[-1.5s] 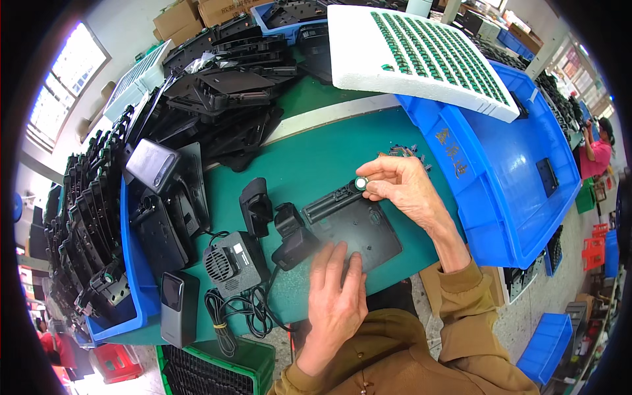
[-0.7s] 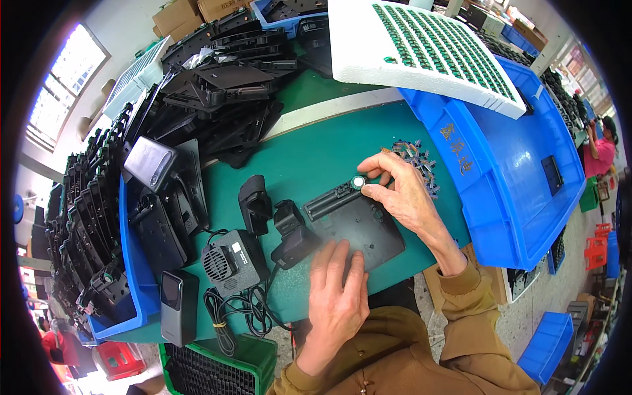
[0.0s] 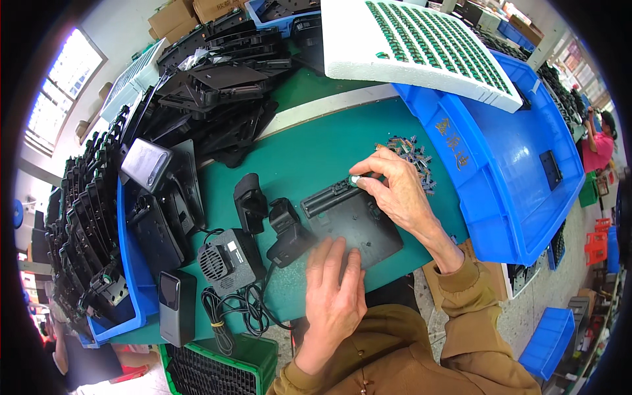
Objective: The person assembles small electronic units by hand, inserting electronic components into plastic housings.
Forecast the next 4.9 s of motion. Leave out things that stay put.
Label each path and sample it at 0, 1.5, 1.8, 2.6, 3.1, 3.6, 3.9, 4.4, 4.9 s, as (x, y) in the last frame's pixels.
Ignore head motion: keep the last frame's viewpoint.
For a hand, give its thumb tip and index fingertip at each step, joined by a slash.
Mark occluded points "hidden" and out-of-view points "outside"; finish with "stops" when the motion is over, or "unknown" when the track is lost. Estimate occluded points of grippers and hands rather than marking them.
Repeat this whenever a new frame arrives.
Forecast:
right hand: (361, 182)/(357, 173) (364, 180)/(357, 172) (359, 184)/(357, 175) (415, 198)/(411, 186) (406, 194)/(405, 184) (408, 196)/(408, 188) (408, 199)/(409, 193) (403, 205)/(402, 196) (406, 197)/(405, 188)

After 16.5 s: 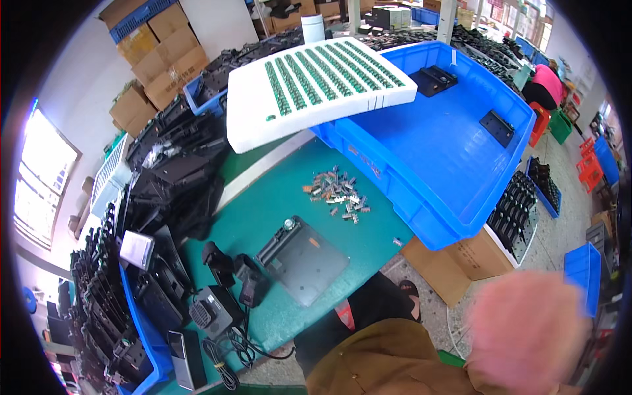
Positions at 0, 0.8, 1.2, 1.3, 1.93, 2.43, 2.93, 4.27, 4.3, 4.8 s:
left hand: outside (339, 329)/(326, 295) (340, 336)/(331, 302) (339, 338)/(333, 303) (339, 327)/(335, 292) (339, 328)/(336, 294) (344, 328)/(338, 294) (339, 316)/(332, 285) (338, 315)/(332, 285) (341, 315)/(340, 283)
right hand: (418, 359)/(407, 353) (355, 247)/(353, 241) (361, 253)/(357, 246) (364, 257)/(359, 248) (365, 240)/(361, 235) (365, 241)/(362, 235) (371, 241)/(368, 236) (360, 248)/(357, 241) (359, 247)/(357, 241) (352, 237)/(347, 232)

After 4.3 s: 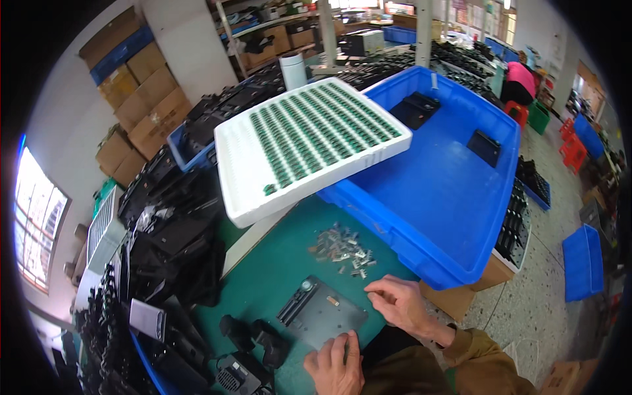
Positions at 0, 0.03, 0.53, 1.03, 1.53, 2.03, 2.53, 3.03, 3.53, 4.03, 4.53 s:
black plastic housing panel: (322, 313) (322, 313) (322, 313) (322, 313) (322, 313) (322, 313) (326, 312) (363, 323) (425, 270) (431, 127) (404, 119)
round green and silver electronic component: (307, 285) (307, 285) (307, 285) (307, 285) (307, 285) (307, 285) (346, 268) (396, 243) (454, 211) hidden hidden
small orange and metal slide switch: (333, 300) (333, 300) (333, 300) (333, 300) (333, 300) hidden hidden hidden (463, 259) hidden hidden
left hand: (359, 358)/(350, 334) (359, 358)/(350, 334) (362, 358)/(357, 331) (363, 357)/(357, 331) (361, 357)/(356, 333) (358, 358)/(356, 335) (363, 356)/(359, 332) (368, 357)/(330, 347) (362, 359)/(326, 338) (357, 366)/(334, 341) (359, 372)/(339, 349)
right hand: (371, 297)/(368, 291) (371, 296)/(367, 291) (363, 290)/(358, 284) (332, 276)/(326, 271) (352, 300)/(346, 286) (333, 295)/(313, 275) (326, 288)/(301, 283) (379, 295)/(350, 279) (451, 228)/(437, 191) (450, 115)/(446, 103) (421, 114)/(421, 103)

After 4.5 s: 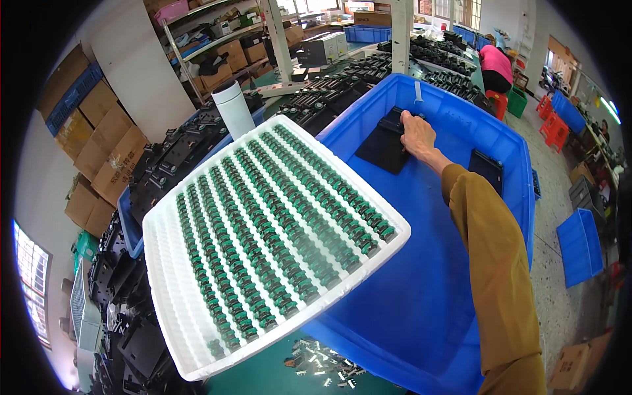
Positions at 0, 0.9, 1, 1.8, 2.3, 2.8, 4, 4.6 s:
black plastic housing panel: (385, 144) (386, 144) (386, 144) (383, 148) (385, 148) (390, 141) (397, 140) (390, 151)
right hand: (405, 134)/(404, 120) (419, 124)/(420, 113) (431, 123)/(431, 116) (417, 138)/(416, 131) (413, 135)/(415, 135) (418, 127)/(419, 125) (407, 144)/(405, 147) (407, 145)/(408, 143)

